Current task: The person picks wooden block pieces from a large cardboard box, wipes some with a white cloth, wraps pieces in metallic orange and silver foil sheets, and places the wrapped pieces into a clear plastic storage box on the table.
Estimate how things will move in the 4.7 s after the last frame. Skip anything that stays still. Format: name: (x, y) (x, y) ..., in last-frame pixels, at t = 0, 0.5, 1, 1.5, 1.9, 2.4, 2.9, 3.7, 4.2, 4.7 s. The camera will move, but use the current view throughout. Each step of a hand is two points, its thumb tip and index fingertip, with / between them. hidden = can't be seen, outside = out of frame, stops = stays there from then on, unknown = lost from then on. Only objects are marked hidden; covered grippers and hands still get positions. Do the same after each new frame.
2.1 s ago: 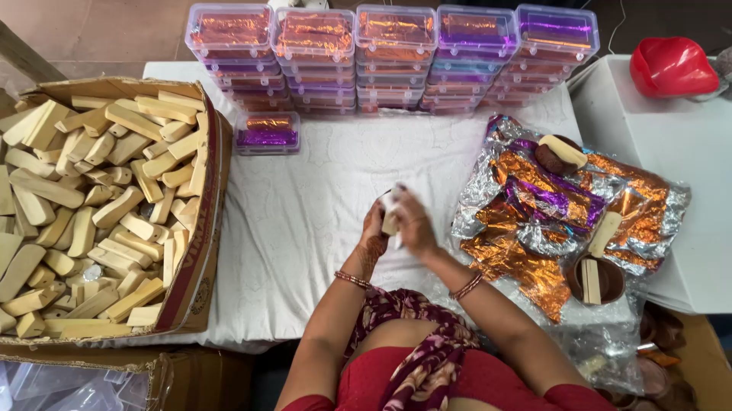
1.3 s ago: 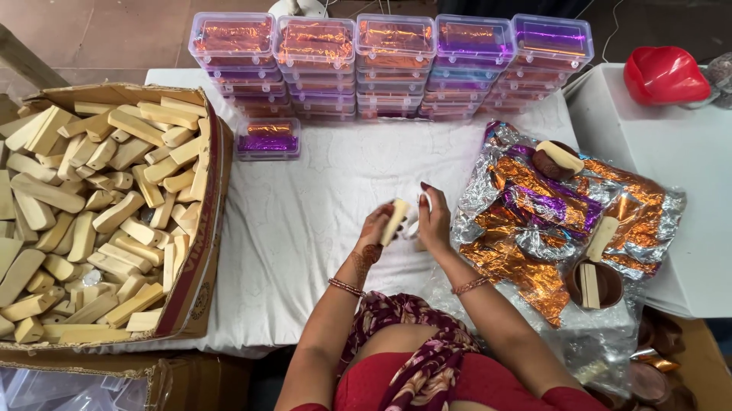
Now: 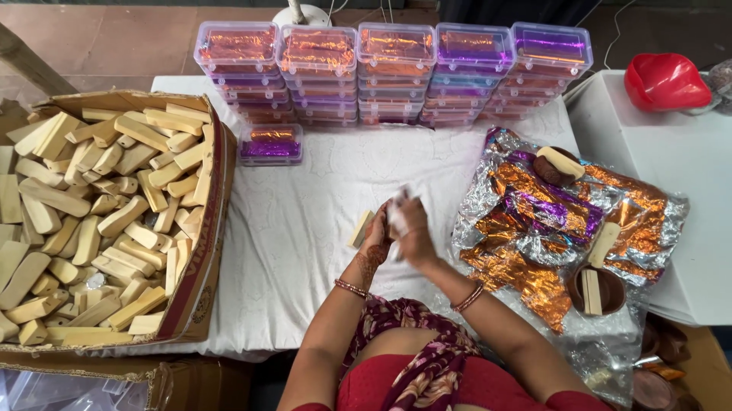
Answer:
white cloth: (396, 217) (411, 227) (424, 247) (423, 203) (426, 203) (417, 199) (396, 218) (413, 204) (427, 190) (422, 196)
pale wooden block: (361, 228) (361, 228) (369, 217) (400, 220) (404, 227) (399, 224) (391, 233) (402, 234) stops
pale wooden block: hidden (398, 219) (411, 233) (425, 251) stops
left hand: (382, 208)/(394, 201) (387, 213)/(393, 205) (371, 229)/(363, 200) (395, 212)/(402, 205) (397, 214)/(407, 208) (393, 212)/(399, 205) (385, 211)/(397, 212) (395, 212)/(404, 205) (406, 217)/(411, 211) (408, 216)/(405, 206)
right hand: (391, 218)/(392, 198) (411, 206)/(418, 181) (412, 212)/(422, 207) (436, 186)/(430, 177) (431, 196)/(431, 182) (421, 197)/(427, 181) (388, 214)/(399, 187) (405, 199)/(409, 192) (426, 185)/(429, 180) (420, 188)/(423, 179)

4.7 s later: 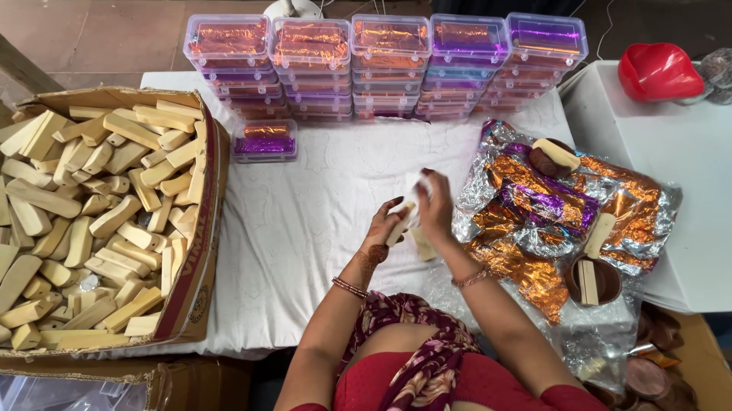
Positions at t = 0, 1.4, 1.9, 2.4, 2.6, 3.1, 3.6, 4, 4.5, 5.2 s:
white cloth: (419, 191) (392, 219) (406, 208) (395, 220) (391, 216) (404, 212) (425, 204) (396, 212) (411, 196) (444, 174)
pale wooden block: (423, 244) hidden hidden hidden hidden hidden (418, 235) (405, 254) (405, 254) (402, 230)
left hand: (404, 211)/(402, 201) (400, 216)/(407, 213) (399, 210)/(408, 206) (381, 207)/(397, 210) (380, 204)/(391, 207) (392, 205)/(405, 207) (410, 222)/(411, 216) (386, 212)/(385, 205) (394, 214)/(405, 218) (388, 226)/(389, 221)
right hand: (416, 182)/(419, 174) (392, 223)/(396, 199) (397, 204)/(400, 197) (394, 233)/(389, 217) (391, 225)/(387, 213) (403, 220)/(401, 210) (420, 202)/(426, 199) (398, 224)/(396, 208) (397, 210)/(396, 195) (413, 218)/(410, 211)

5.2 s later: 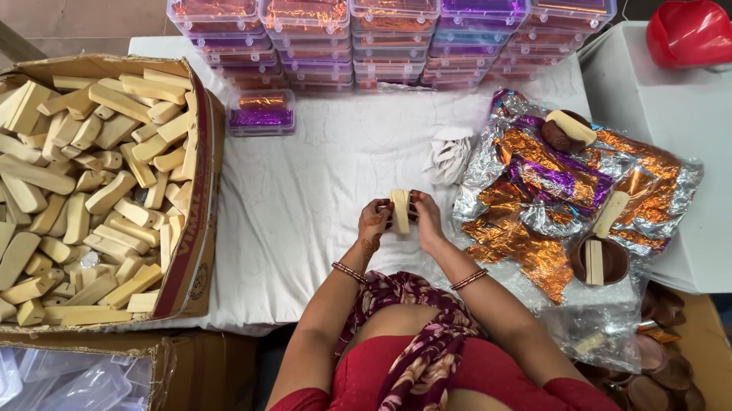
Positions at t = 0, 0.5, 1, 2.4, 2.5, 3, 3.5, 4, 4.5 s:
pale wooden block: (398, 210) (394, 210) (401, 199) (386, 181) stops
pale wooden block: (404, 212) (394, 217) (401, 207) (393, 192) stops
left hand: (390, 208)/(391, 203) (389, 227)/(391, 183) (383, 209)/(394, 192) (445, 223)/(443, 200) (495, 261)/(489, 238) (508, 275)/(519, 268) (521, 294)/(532, 289) (525, 294)/(539, 291) (529, 290)/(543, 291)
right hand: (416, 200)/(413, 192) (405, 224)/(394, 198) (416, 214)/(408, 196) (505, 315)/(505, 306) (515, 321)/(512, 308) (493, 315)/(497, 306) (488, 251)/(512, 232) (509, 212)/(524, 199) (509, 202)/(520, 194)

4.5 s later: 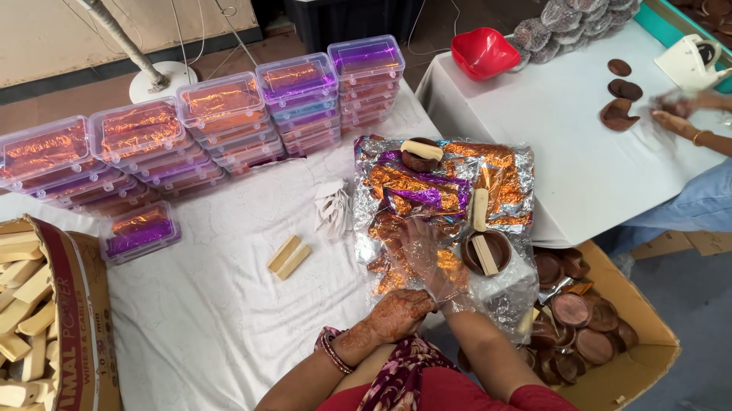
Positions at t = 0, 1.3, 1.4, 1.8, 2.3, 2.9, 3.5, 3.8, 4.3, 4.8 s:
pale wooden block: (284, 253) (284, 253) (284, 253) (284, 253) (285, 257) (287, 261) (281, 248) (277, 275) (284, 288) (287, 287)
pale wooden block: (294, 261) (294, 261) (294, 261) (294, 261) (296, 263) (297, 266) (288, 246) (278, 283) (287, 295) (291, 295)
orange and silver foil sheet: hidden (451, 347) (450, 353) (359, 284) (282, 270) (259, 296) (278, 283) stops
left hand: (423, 313)/(433, 309) (405, 345)/(418, 307) (400, 350)/(412, 312) (338, 279)/(345, 259) (266, 283)/(239, 266) (236, 323)/(217, 315) (274, 305)/(263, 296) (291, 307)/(267, 300) (246, 301)/(241, 287) (240, 305)/(233, 287)
right hand: (400, 230)/(408, 219) (475, 347)/(477, 346) (478, 345)/(478, 345) (379, 295)/(386, 282) (333, 275)/(332, 272) (316, 257)/(278, 240) (290, 263)/(288, 234) (284, 300)/(281, 270) (297, 304)/(282, 279) (301, 303)/(287, 280)

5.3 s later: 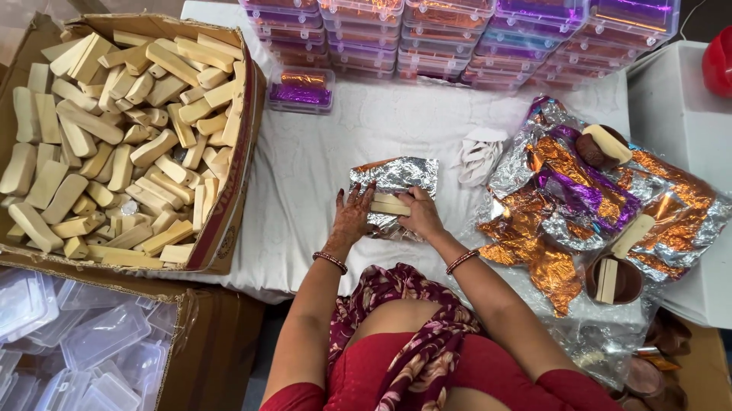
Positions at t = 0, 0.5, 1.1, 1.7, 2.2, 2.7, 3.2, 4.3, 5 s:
orange and silver foil sheet: (393, 194) (394, 195) (394, 185) (390, 182) (393, 183) (391, 181) (388, 184) (386, 180) (392, 185)
left hand: (377, 228)/(374, 182) (376, 217)/(388, 197) (383, 218)/(388, 197) (382, 207)/(386, 195) (378, 195)/(380, 191) (377, 196)/(382, 189) (359, 189)/(360, 185) (378, 205)/(387, 197) (387, 213)/(399, 192)
right hand: (400, 219)/(399, 194) (402, 244)/(404, 208) (418, 223)/(420, 213) (414, 199)/(417, 198) (402, 214)/(397, 210) (407, 200)/(391, 195) (401, 203)/(389, 194) (402, 207)/(392, 180) (438, 205)/(439, 196)

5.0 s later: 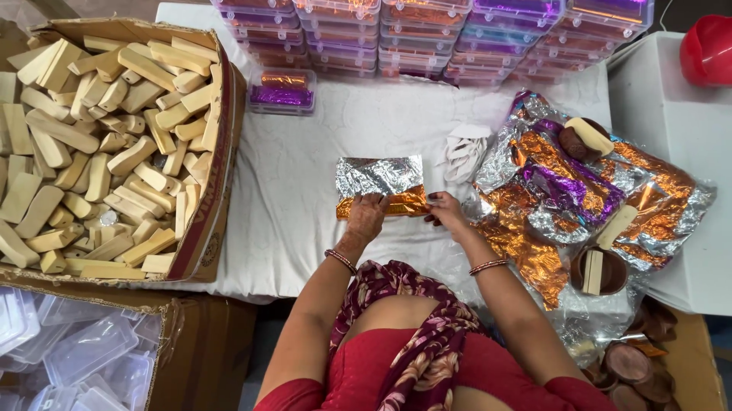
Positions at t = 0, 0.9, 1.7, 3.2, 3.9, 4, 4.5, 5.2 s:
left hand: (376, 216)/(388, 195) (379, 214)/(394, 194) (351, 188)/(341, 164) (374, 214)/(378, 194) (372, 197)/(375, 182) (373, 195)/(376, 180) (376, 195)/(374, 176) (375, 186)/(374, 170)
right hand: (428, 206)/(428, 196) (403, 210)/(402, 194) (400, 215)/(393, 203) (403, 205)/(391, 199) (397, 203)/(389, 187) (393, 205)/(388, 187) (395, 197)/(390, 180) (392, 187)/(389, 176)

